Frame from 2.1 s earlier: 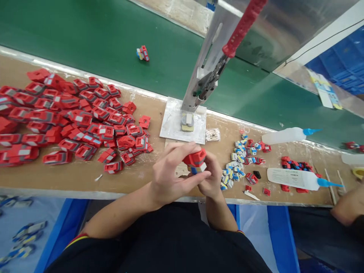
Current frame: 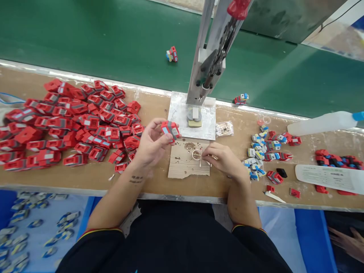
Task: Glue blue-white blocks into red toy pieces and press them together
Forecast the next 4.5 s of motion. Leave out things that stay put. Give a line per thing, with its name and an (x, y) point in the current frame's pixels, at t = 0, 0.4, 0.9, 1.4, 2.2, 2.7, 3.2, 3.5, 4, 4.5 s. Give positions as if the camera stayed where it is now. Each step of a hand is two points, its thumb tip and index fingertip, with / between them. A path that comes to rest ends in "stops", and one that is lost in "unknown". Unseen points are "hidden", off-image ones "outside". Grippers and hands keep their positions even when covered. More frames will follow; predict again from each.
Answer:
red toy piece: (170, 130) (172, 136) (176, 139) (187, 149) (187, 150) (183, 146) (185, 148) (186, 149) (184, 148) (181, 144)
cotton swab: (201, 155) (194, 153) (201, 154) (202, 148) (200, 148) (202, 154) (203, 151) (196, 150) (199, 150) (200, 155)
left hand: (172, 135)/(167, 122) (169, 132)/(173, 128) (181, 146)/(171, 134) (191, 157)/(188, 146) (190, 157)/(188, 147) (187, 152)/(183, 144) (189, 153)/(184, 147) (189, 155)/(186, 148) (188, 154)/(185, 148) (183, 149)/(179, 143)
right hand: (200, 156)/(199, 159) (193, 155)/(191, 158) (197, 153)/(198, 158) (209, 148)/(215, 151) (203, 148)/(209, 152) (201, 152)/(205, 157) (208, 148)/(214, 154) (199, 148)/(206, 154) (202, 148)/(206, 154) (202, 156)/(204, 157)

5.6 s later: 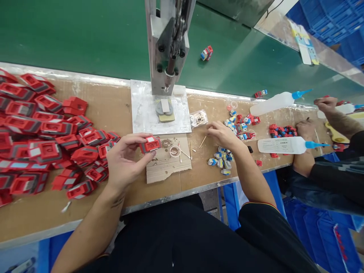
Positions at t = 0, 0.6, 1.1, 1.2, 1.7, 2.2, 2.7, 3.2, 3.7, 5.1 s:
red toy piece: (151, 145) (151, 145) (154, 146) (156, 146) (155, 144) (156, 146) (153, 149) (157, 157) (165, 157) (167, 99)
cotton swab: (202, 142) (190, 153) stops
blue-white block: (212, 162) (212, 162) (212, 162) (211, 161) (176, 140) (174, 141) (157, 149) (162, 172) (159, 174) (167, 110)
left hand: (155, 150)/(146, 143) (157, 149)/(147, 142) (158, 153)/(151, 142) (160, 154)/(153, 139) (159, 151)/(154, 137) (162, 152)/(157, 137) (159, 153)/(159, 138) (168, 182)/(148, 144) (160, 188)/(158, 145) (168, 108)/(166, 93)
right hand: (207, 133)/(204, 137) (192, 144)/(188, 148) (214, 158)/(212, 152) (212, 162)/(209, 159) (178, 146)/(175, 133) (177, 147)/(173, 134) (165, 154)/(150, 148) (162, 181)/(159, 143) (165, 180)/(166, 145) unknown

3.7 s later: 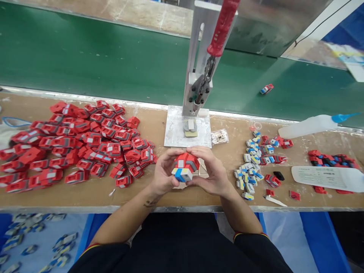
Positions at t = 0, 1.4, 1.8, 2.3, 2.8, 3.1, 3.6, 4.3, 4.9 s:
red toy piece: (188, 162) (193, 119) (191, 119) (232, 66) (224, 63) (224, 63) (223, 66) (184, 115) (192, 114)
blue-white block: (183, 174) (193, 127) (192, 127) hidden hidden hidden hidden (185, 124) (192, 124)
red-handled press lever: (224, 26) outside outside (232, 5) (232, 5) (232, 5) (232, 5) (232, 5) outside
left hand: (181, 186)/(184, 153) (194, 125)/(193, 114) (192, 125)/(192, 112) (216, 97)/(236, 66) (212, 78)/(229, 52) (211, 83)/(228, 54) (212, 85)/(228, 56) (185, 123)/(183, 109) (191, 122)/(192, 111)
right hand: (186, 181)/(190, 152) (208, 34)/outside (208, 32)/outside (230, 81)/(219, 80) (190, 110)/(191, 112) (192, 100)/(191, 115) (194, 100)/(194, 119) (285, 44)/(257, 70) outside

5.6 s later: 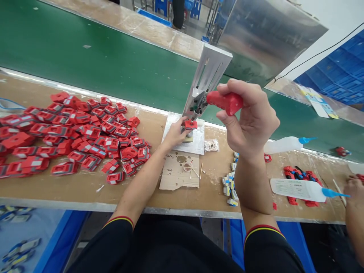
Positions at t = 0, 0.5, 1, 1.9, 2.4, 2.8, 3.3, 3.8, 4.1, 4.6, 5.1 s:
red-handled press lever: (225, 101) (210, 123) (201, 130) (195, 126) (195, 126) (195, 126) (195, 126) (228, 83) (233, 45) stops
left hand: (189, 130)/(190, 119) (191, 130)/(191, 122) (189, 130)/(191, 122) (188, 132)/(192, 120) (187, 131)/(190, 119) (188, 132)/(183, 115) (189, 131)/(182, 117) (188, 130)/(190, 119) (188, 130)/(192, 120) stops
right hand: (216, 115)/(222, 85) (203, 140)/(201, 130) (197, 140)/(198, 132) (213, 146)/(212, 136) (221, 151)/(220, 148) (243, 152)/(236, 148) (205, 151)/(200, 143) (220, 94)/(222, 57) (231, 84)/(249, 66) (193, 121)/(194, 124) (198, 123)/(199, 119)

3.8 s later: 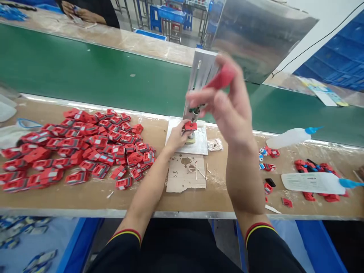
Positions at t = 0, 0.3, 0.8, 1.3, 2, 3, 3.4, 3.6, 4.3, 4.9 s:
cotton swab: (206, 171) (206, 171) (206, 171) (206, 171) (206, 171) (206, 171) (206, 171) (206, 171) (206, 171) (196, 171)
red-handled press lever: (219, 80) (220, 46) (220, 46) (220, 46) (220, 46) (200, 128) (193, 128) (195, 125) stops
left hand: (189, 132)/(191, 122) (190, 132)/(192, 122) (191, 132)/(194, 121) (191, 132)/(195, 121) (190, 132)/(193, 122) (190, 132)/(192, 121) (190, 132)/(192, 123) (191, 133)/(193, 122) (137, 162)/(140, 156) (168, 146)/(170, 136)
right hand: (210, 90)/(210, 58) (222, 81)/(237, 63) (193, 122)/(194, 125) (197, 123)/(199, 120) (212, 103)/(214, 106) (203, 137)/(205, 122) (183, 135)/(186, 133) (184, 135)/(185, 131) (199, 170)/(199, 164) (189, 168)/(187, 171)

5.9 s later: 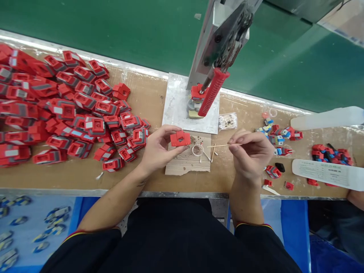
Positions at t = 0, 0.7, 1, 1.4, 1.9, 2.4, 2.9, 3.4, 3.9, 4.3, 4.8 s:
cotton swab: (221, 146) (201, 143) (212, 141) (205, 142) (195, 144) (193, 144) (212, 144) (203, 151) (198, 147) (194, 148) (201, 146)
red toy piece: (180, 139) (184, 144) (171, 134) (177, 140) (181, 149) (181, 149) (178, 146) (179, 140) (183, 146) stops
left hand: (190, 147)/(182, 132) (194, 154)/(185, 138) (171, 123)/(170, 128) (191, 148)/(181, 131) (188, 157)/(190, 144) (188, 157)/(189, 144) (185, 154)/(186, 142) (189, 148)/(187, 132) (194, 153)/(196, 140) stops
right hand: (227, 144)/(234, 146) (210, 141)/(217, 143) (221, 140)/(226, 141) (216, 141)/(220, 142) (204, 144)/(209, 144) (200, 144)/(205, 145) (219, 145)/(223, 148) (198, 149)/(199, 151) (205, 146)/(210, 148) (200, 146)/(205, 149) (202, 146)/(210, 148)

